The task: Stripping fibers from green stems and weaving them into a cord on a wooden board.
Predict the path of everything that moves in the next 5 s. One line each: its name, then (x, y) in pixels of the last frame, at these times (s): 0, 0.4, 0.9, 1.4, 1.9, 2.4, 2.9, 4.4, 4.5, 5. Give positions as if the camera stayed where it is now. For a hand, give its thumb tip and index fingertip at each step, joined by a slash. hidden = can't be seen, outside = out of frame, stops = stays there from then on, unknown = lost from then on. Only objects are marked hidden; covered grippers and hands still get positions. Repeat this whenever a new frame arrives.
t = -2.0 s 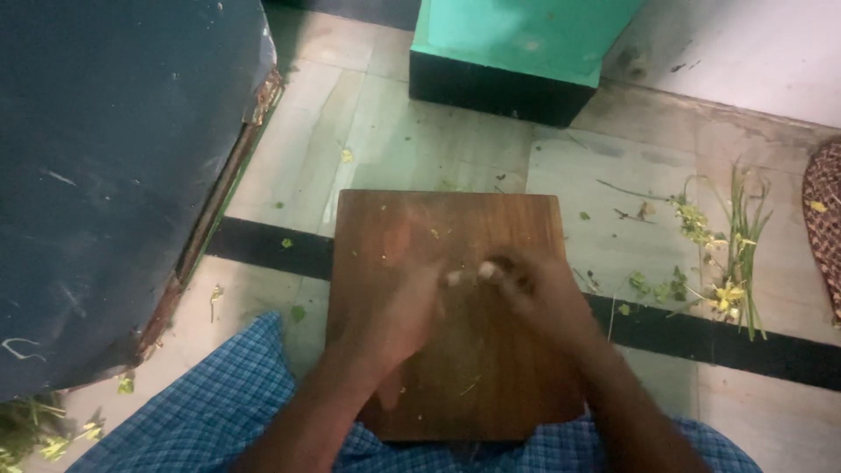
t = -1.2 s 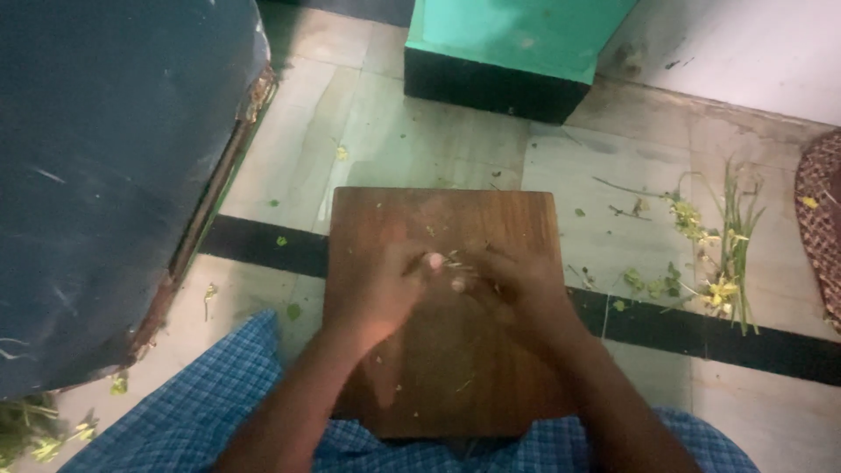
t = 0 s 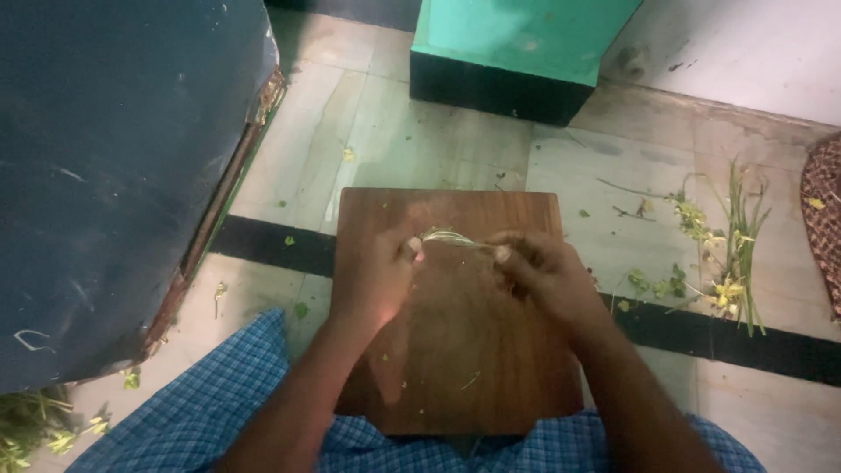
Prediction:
small bundle of thin green stem fibers: (455, 239) (461, 240) (470, 234) (483, 238) (482, 245) (480, 250) (482, 259) (462, 242) (458, 242) (461, 279)
left hand: (415, 248)/(416, 228) (418, 252)/(425, 270) (427, 244)/(440, 260) (434, 247)/(443, 269) (439, 255)/(445, 273) (439, 255)/(437, 273) (436, 264)/(431, 249) (451, 265)/(456, 258) (466, 276)/(466, 267) (440, 279)/(455, 278)
right hand: (503, 249)/(483, 249) (505, 250)/(502, 247) (545, 226)/(518, 242) (536, 228)/(522, 238) (534, 241)/(530, 235) (531, 250)/(526, 259) (532, 240)/(532, 228) (476, 284)/(468, 299) (454, 295)/(448, 314) (475, 271)/(472, 259)

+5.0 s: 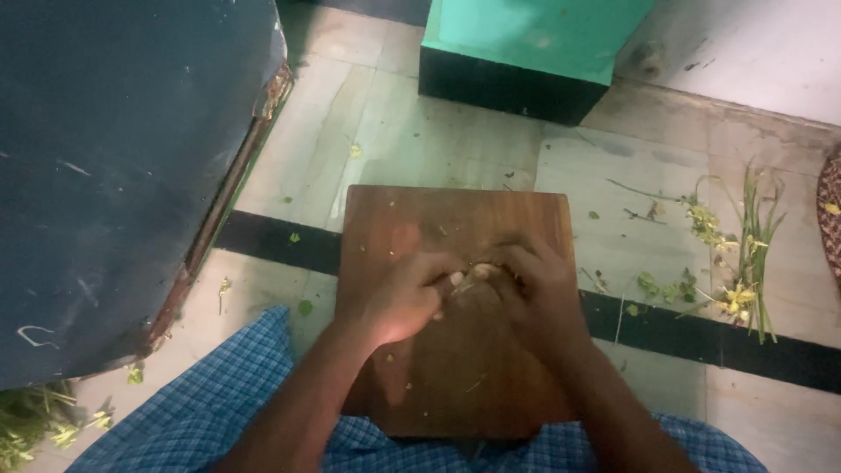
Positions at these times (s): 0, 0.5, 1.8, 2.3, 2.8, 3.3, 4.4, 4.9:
small bundle of thin green stem fibers: (470, 279) (481, 272) (484, 274) (471, 278) (470, 276) (471, 276) (492, 256) (487, 271)
left hand: (449, 278)/(463, 277) (467, 264)/(475, 265) (466, 268)/(472, 267) (457, 265)/(463, 265) (454, 265)/(460, 261) (455, 261)/(464, 259) (429, 291)/(435, 269) (471, 291)/(477, 266)
right hand: (484, 271)/(482, 259) (497, 249)/(490, 263) (480, 284)/(468, 266) (484, 277)/(482, 250) (481, 282)/(481, 259) (480, 284)/(470, 258) (530, 249)/(538, 264) (494, 260)/(496, 253)

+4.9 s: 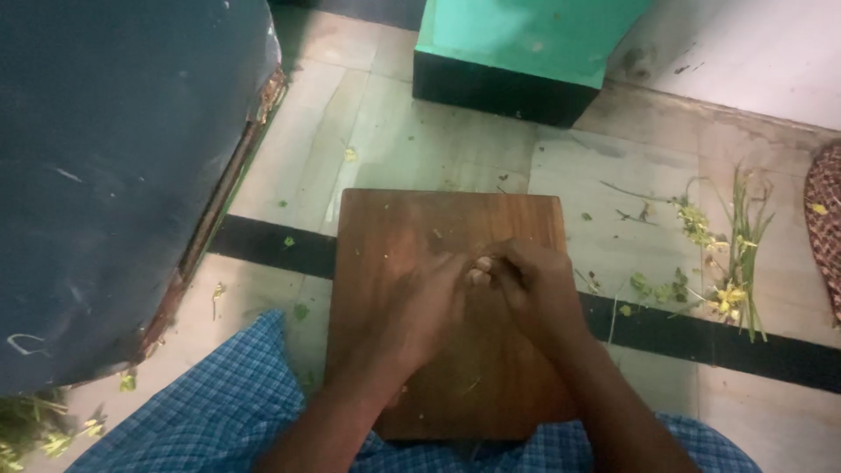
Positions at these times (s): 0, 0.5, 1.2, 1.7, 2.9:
small bundle of thin green stem fibers: (478, 272) (482, 254) (518, 270) (519, 250) (543, 265)
left hand: (462, 292)/(468, 268) (472, 277)/(472, 294) (504, 327)/(493, 298) (507, 278)/(504, 292) (522, 316)/(518, 321)
right hand: (485, 261)/(487, 255) (496, 240)/(484, 254) (518, 266)/(508, 264) (532, 235)/(519, 242) (556, 240)/(555, 240)

